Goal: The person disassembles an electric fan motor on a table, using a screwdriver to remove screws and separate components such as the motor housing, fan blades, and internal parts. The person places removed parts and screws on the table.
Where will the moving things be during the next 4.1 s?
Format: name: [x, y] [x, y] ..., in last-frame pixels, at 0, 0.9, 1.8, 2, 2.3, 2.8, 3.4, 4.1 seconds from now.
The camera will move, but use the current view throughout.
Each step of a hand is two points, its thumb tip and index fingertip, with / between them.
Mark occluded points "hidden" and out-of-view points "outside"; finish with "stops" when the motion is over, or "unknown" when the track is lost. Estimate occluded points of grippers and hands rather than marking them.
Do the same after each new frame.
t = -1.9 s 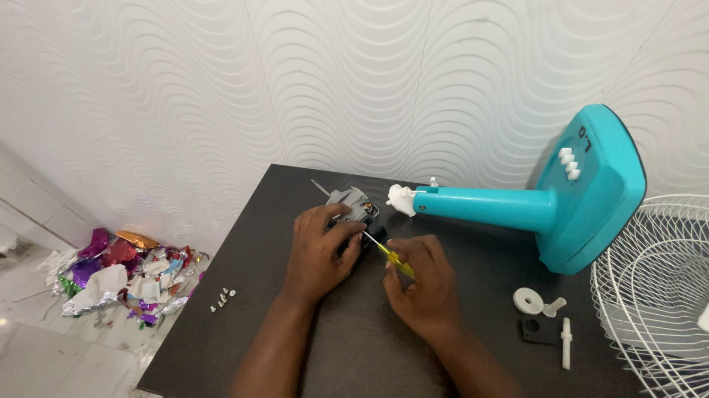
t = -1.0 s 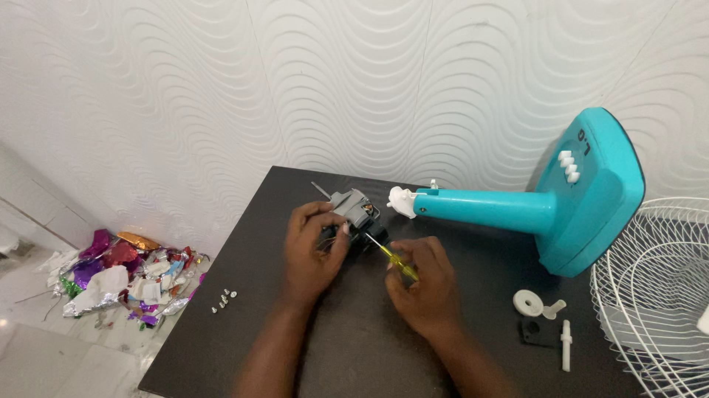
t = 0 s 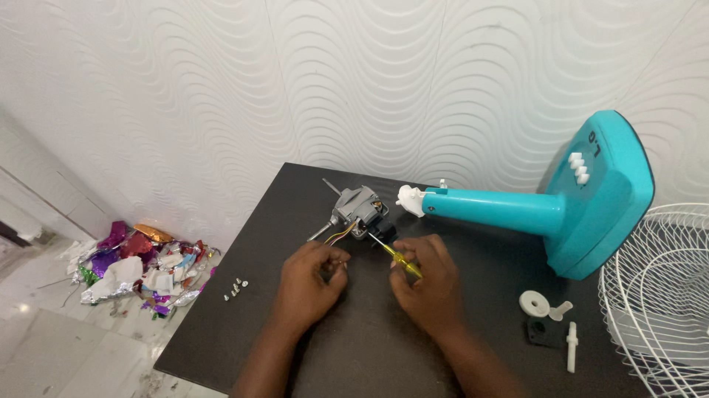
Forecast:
yellow-handled screwdriver: [399, 258] [374, 276] stops
small silver screw: hidden [323, 284] [324, 281] [311, 280] [294, 278] [276, 277] [269, 280] [251, 284]
left hand: [342, 265]/[346, 254] [323, 288]/[321, 273] [335, 309]/[331, 282] [326, 306]/[318, 277] [311, 303]/[301, 276] [297, 303]/[284, 278] [291, 302]/[276, 279] [277, 305]/[257, 284]
right hand: [397, 265]/[398, 243] [375, 285]/[377, 270] [371, 291]/[373, 277] stops

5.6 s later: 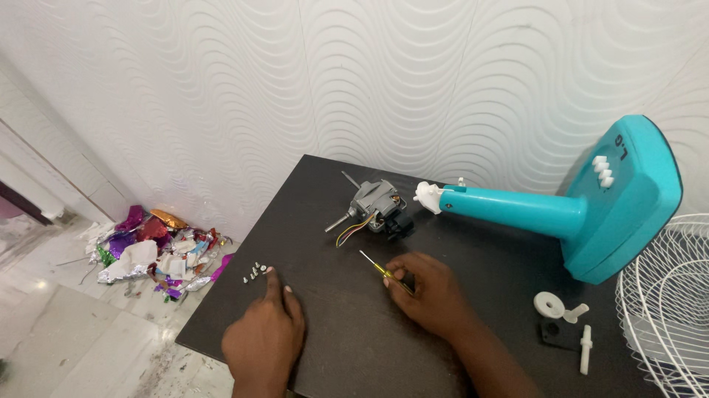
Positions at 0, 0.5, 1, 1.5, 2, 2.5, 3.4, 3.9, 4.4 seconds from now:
yellow-handled screwdriver: [388, 273] [389, 274] [389, 273] [389, 273] [389, 274] [389, 273] [389, 266] [395, 261] [410, 245]
left hand: [288, 293]/[269, 272] [287, 292]/[262, 272] [289, 291]/[267, 272] [289, 292]/[270, 271] [288, 292]/[270, 272] [288, 292]/[267, 276] [322, 273]/[310, 253] [315, 225]/[303, 224] [331, 206]/[325, 211]
right hand: [388, 284]/[390, 270] [388, 285]/[390, 272] [390, 286]/[392, 272] [388, 286]/[390, 271] [388, 285]/[390, 270] [389, 285]/[389, 272] [392, 281]/[395, 266] [396, 271]/[398, 256] [410, 257]/[412, 239]

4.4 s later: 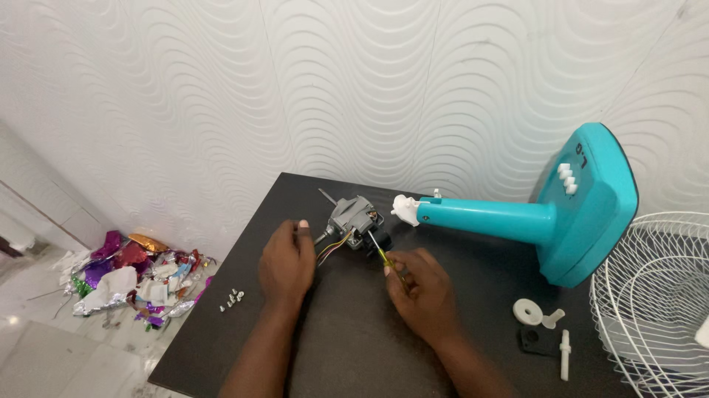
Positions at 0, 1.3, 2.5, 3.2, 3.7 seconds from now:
yellow-handled screwdriver: [387, 260] [402, 255] stops
left hand: [306, 224]/[301, 229] [336, 235]/[328, 227] [352, 238]/[341, 211] [363, 263]/[336, 206] [352, 258]/[337, 206]
right hand: [387, 272]/[389, 254] [385, 269]/[399, 235] [384, 270]/[394, 237] stops

